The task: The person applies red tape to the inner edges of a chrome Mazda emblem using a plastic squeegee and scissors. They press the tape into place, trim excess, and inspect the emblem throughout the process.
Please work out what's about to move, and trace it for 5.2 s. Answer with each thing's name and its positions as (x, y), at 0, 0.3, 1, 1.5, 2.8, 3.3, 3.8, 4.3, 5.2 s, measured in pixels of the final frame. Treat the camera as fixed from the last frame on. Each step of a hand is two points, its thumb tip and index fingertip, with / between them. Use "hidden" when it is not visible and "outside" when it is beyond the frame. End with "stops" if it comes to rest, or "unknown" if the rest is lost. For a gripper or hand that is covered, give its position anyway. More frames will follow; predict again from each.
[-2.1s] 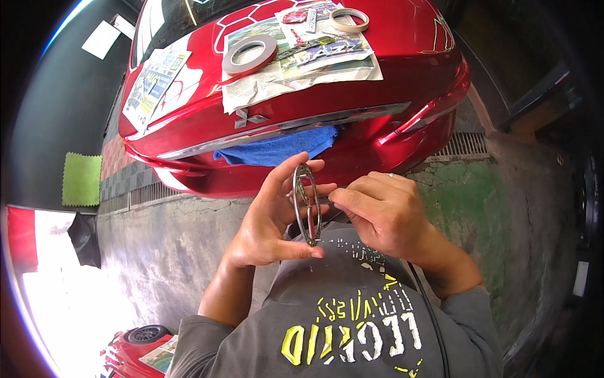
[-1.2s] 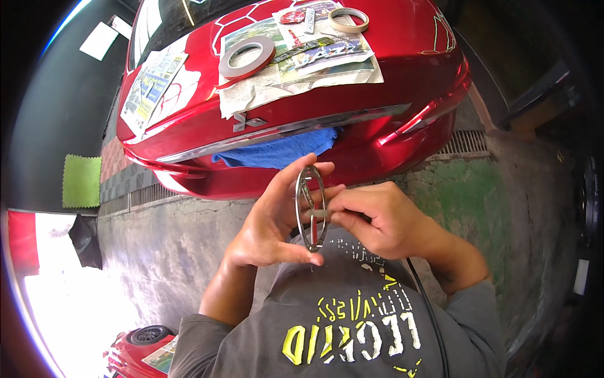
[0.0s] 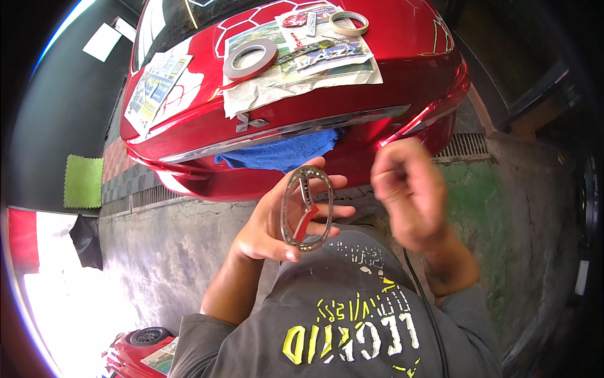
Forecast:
chrome Mazda emblem: (307, 209) (293, 205) (341, 193) (347, 195) (351, 203) (341, 196) (321, 191) (294, 174) (218, 153)
slim metal cutter: hidden hidden hidden hidden hidden hidden hidden (438, 159) (254, 38)
left hand: (299, 260)/(321, 157) (249, 232)/(320, 162) (301, 166)/(365, 186) (333, 198)/(343, 190) (355, 212)/(353, 204) (343, 206)/(341, 199) (321, 196)/(315, 197) (294, 174)/(294, 177) (212, 155)/(214, 147)
right hand: (377, 171)/(380, 168) (485, 164)/(478, 171) (413, 195)/(410, 190) (372, 186)/(378, 195) (370, 207)/(365, 203) (409, 168)/(409, 169) (460, 193)/(461, 200) (441, 169)/(438, 155) (265, 34)/(266, 34)

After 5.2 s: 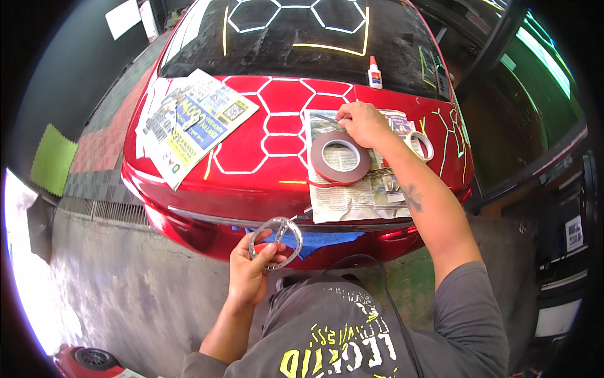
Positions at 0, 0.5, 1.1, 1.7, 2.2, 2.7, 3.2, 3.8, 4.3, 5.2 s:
chrome Mazda emblem: (276, 243) (278, 218) (281, 215) (278, 212) (280, 210) (293, 195) (289, 199) (303, 200) stops
slim metal cutter: (328, 119) (347, 129) stops
left hand: (271, 244)/(269, 233) (268, 227)/(268, 208) (278, 216)/(268, 196) (277, 213)/(257, 185) (279, 208)/(264, 177) (296, 194)/(283, 168) (291, 197)/(273, 175) (303, 198)/(290, 174) (303, 198)/(290, 173) (305, 199)/(286, 175)
right hand: (342, 121)/(339, 119) (321, 175)/(322, 165) (329, 190)/(327, 179) (329, 191)/(321, 184) (329, 192)/(324, 185) (333, 195)/(328, 184) (331, 191)/(327, 186) (332, 197)/(324, 191) (331, 197)/(323, 193) (326, 198)/(319, 191)

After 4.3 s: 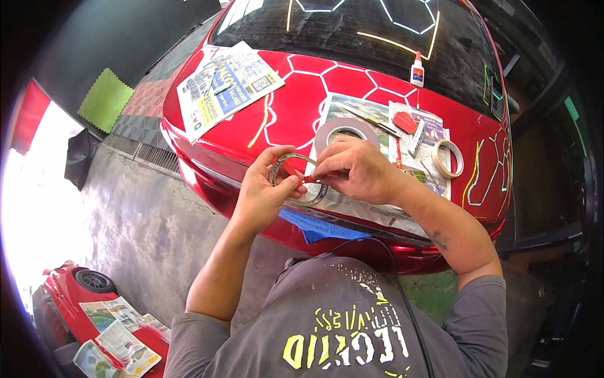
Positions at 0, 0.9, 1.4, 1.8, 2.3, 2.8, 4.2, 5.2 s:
chrome Mazda emblem: (298, 179) (298, 179) (299, 181) (298, 182) (299, 184) (298, 182) (305, 194) (312, 194)
left hand: (298, 177)/(295, 150) (300, 178)/(290, 152) (301, 181)/(292, 153) (301, 181)/(293, 153) (303, 180)/(290, 157) (304, 180)/(285, 162) (313, 187)/(309, 177) (318, 187)/(316, 183)
right hand: (327, 184)/(317, 178) (322, 184)/(313, 174) (322, 184)/(313, 177) (320, 183)/(311, 178) (323, 186)/(314, 180) (326, 184)/(315, 177) (328, 191)/(317, 184) (349, 175)/(348, 156)

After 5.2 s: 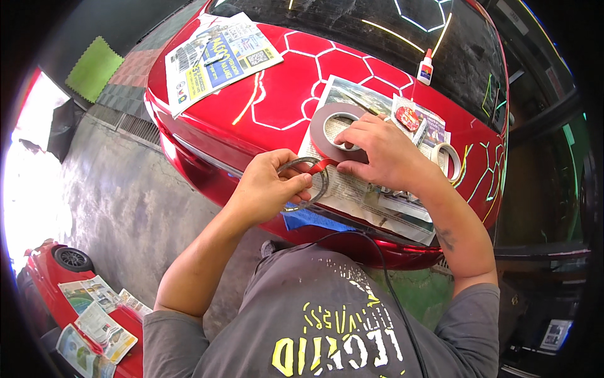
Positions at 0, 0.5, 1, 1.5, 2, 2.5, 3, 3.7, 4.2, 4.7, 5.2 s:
chrome Mazda emblem: (302, 183) (301, 185) (310, 183) (318, 194) (321, 196) (323, 188) (318, 183) (321, 185) (328, 189) (330, 194) (326, 205)
roll of red double-sided tape: (342, 131) (356, 129) (418, 168) (429, 149) (433, 145) (453, 152) (442, 157) (444, 148) (453, 158) hidden hidden
left hand: (309, 177)/(307, 172) (308, 177)/(307, 162) (313, 185)/(313, 147) (328, 188)/(326, 157) (328, 186)/(329, 163) (336, 184)/(333, 160) (330, 172)/(326, 160) (330, 175)/(341, 159) (335, 176)/(342, 162) (338, 171)/(343, 166) (334, 185)/(337, 177)
right hand: (344, 168)/(346, 146) (352, 160)/(355, 141) (391, 200)/(361, 185) (413, 167)/(391, 160) (408, 172)/(382, 163) (422, 191)/(393, 176) (413, 194)/(386, 177) (413, 186)/(390, 170) (424, 194)/(406, 175) (411, 183)/(390, 168) (383, 150)/(370, 141)

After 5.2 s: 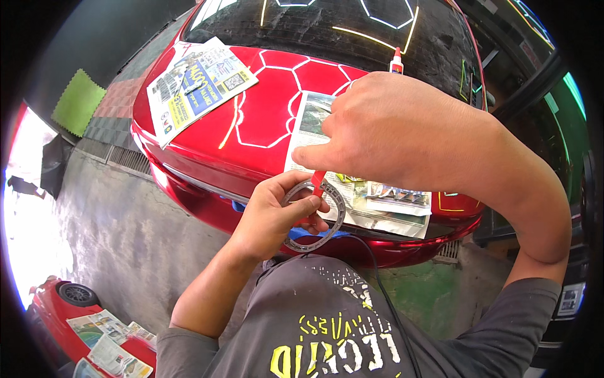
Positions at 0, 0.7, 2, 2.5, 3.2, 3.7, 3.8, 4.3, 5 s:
chrome Mazda emblem: (313, 215) (304, 217) (296, 214) (297, 216) (289, 215) (285, 215) (286, 214) (283, 218) (287, 220)
slim metal cutter: (351, 122) (351, 122) (351, 122) (350, 119) (348, 115) (388, 102) (384, 153) (325, 216) (339, 220)
left hand: (318, 194)/(321, 186) (309, 197)/(312, 192) (295, 192)/(294, 194) (296, 194)/(295, 198) (287, 190)/(290, 194) (286, 191)/(289, 196) (288, 191)/(291, 195) (288, 202)/(292, 201) (291, 202)/(297, 199)
right hand: (357, 156)/(343, 150) (359, 180)/(335, 159) (336, 172)/(309, 150) (347, 118)/(350, 115) (356, 121)/(351, 113) (398, 135)/(394, 114) (394, 178)/(391, 157) (335, 233)/(333, 217) (350, 225)/(350, 213)

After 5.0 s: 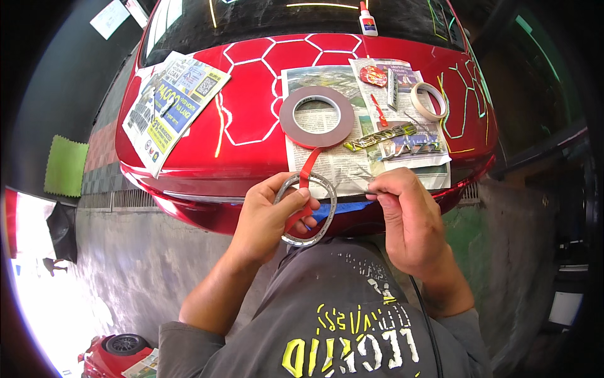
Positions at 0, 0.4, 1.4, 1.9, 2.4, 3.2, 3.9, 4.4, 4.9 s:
chrome Mazda emblem: (306, 209) (311, 205) (314, 204) (313, 204) (314, 207) (302, 205) (306, 213) (293, 204) (261, 208)
slim metal cutter: (362, 194) (340, 175) (326, 176) (324, 177) (323, 178) (398, 91) (377, 100) (361, 108) hidden
left hand: (305, 190)/(310, 183) (307, 188)/(314, 180) (315, 185)/(323, 183) (316, 186)/(324, 183) (317, 187)/(322, 189) (301, 179)/(308, 187) (304, 191)/(310, 193) (287, 192)/(287, 186) (255, 198)/(255, 189)
right hand: (376, 196)/(373, 184) (362, 190)/(355, 172) (345, 189)/(341, 177) (342, 188)/(339, 180) (343, 190)/(341, 184) (390, 93)/(385, 86) (323, 117)/(314, 103) (321, 191)/(315, 176) (328, 138)/(318, 122)

